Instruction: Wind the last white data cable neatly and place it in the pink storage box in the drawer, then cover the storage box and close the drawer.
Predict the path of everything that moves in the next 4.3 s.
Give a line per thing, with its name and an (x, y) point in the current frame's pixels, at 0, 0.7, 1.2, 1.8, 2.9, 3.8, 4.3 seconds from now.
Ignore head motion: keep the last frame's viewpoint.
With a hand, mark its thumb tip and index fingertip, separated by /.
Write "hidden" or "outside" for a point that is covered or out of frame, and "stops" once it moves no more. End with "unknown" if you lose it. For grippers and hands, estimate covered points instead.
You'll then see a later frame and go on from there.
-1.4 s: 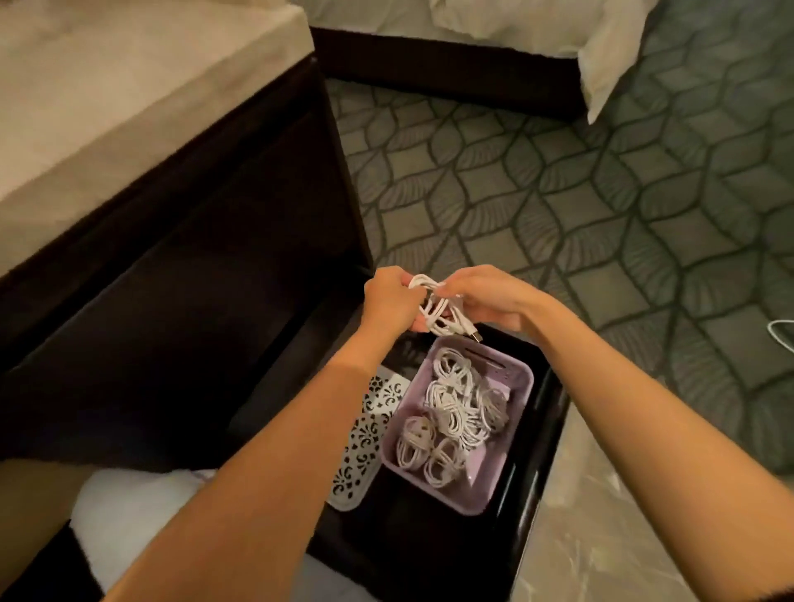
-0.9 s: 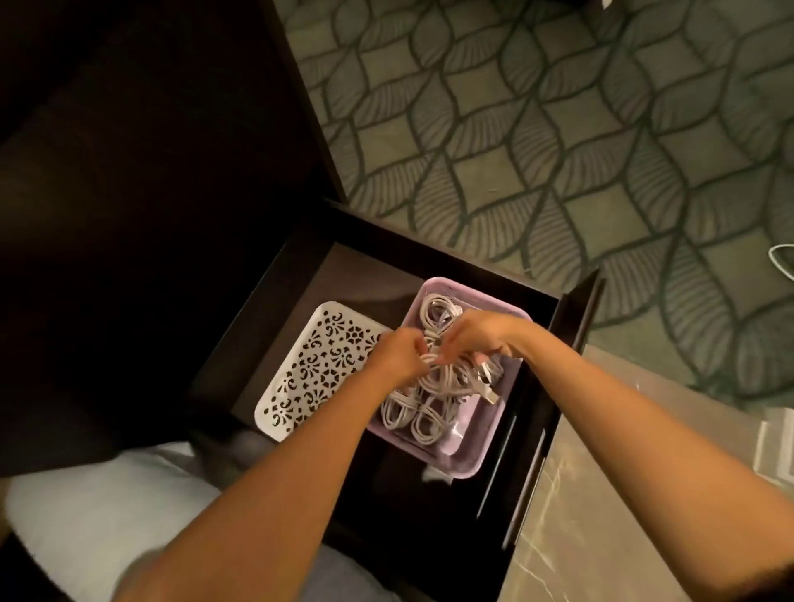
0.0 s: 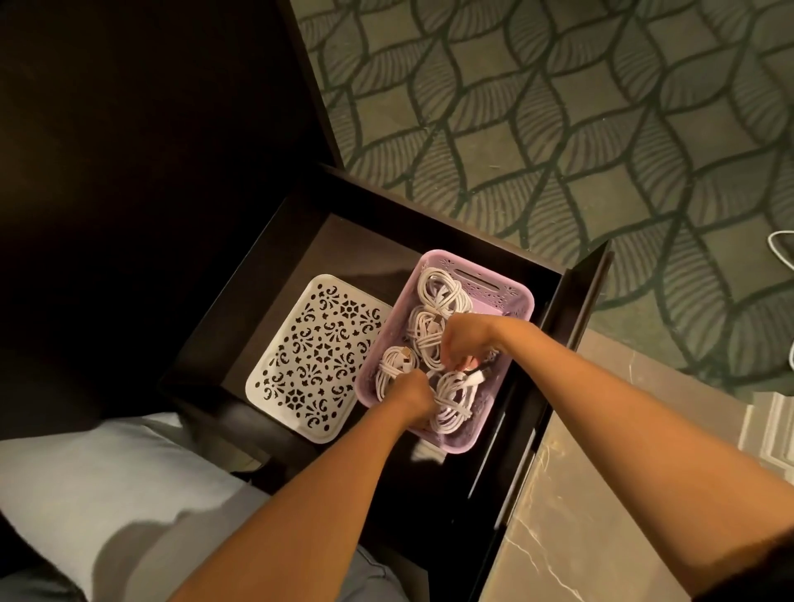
white perforated box lid: (319, 357) (311, 357) (312, 352) (341, 260) (442, 355) (443, 354) (439, 364)
left hand: (439, 409)/(432, 411) (307, 322)/(318, 329) (318, 323)/(325, 331) (316, 246)/(317, 236) (380, 310)/(389, 318) (569, 368)/(517, 290) (553, 386)/(516, 310)
right hand: (452, 363)/(450, 365) (356, 266)/(359, 270) (358, 302)/(363, 295) (391, 179)/(380, 192) (484, 264)/(480, 281) (533, 234)/(519, 248) (604, 243)/(600, 245)

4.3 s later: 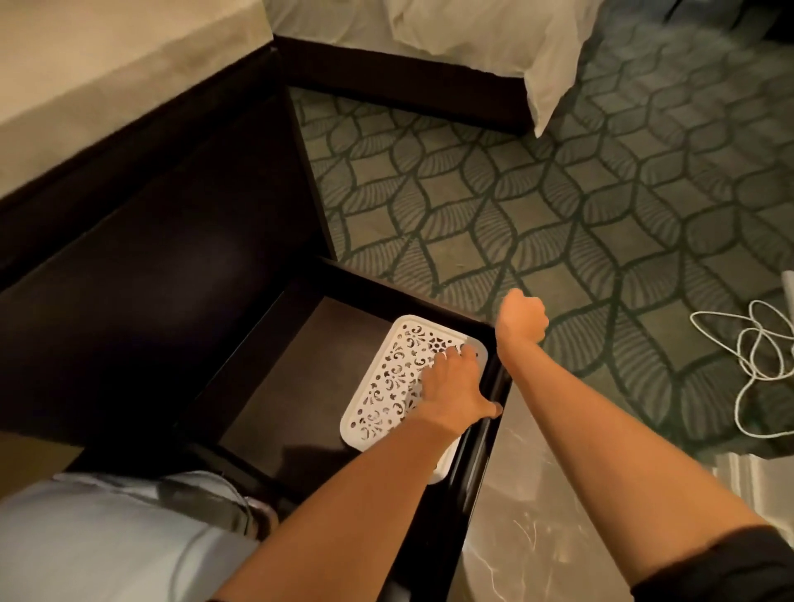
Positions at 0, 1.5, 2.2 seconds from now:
dark wooden drawer: (351, 403) (295, 371) (280, 337)
left hand: (496, 404)/(465, 351) (351, 356)/(351, 354) (235, 338)/(251, 308)
right hand: (519, 301)/(521, 305) (389, 284)/(409, 276) (304, 271)/(300, 290)

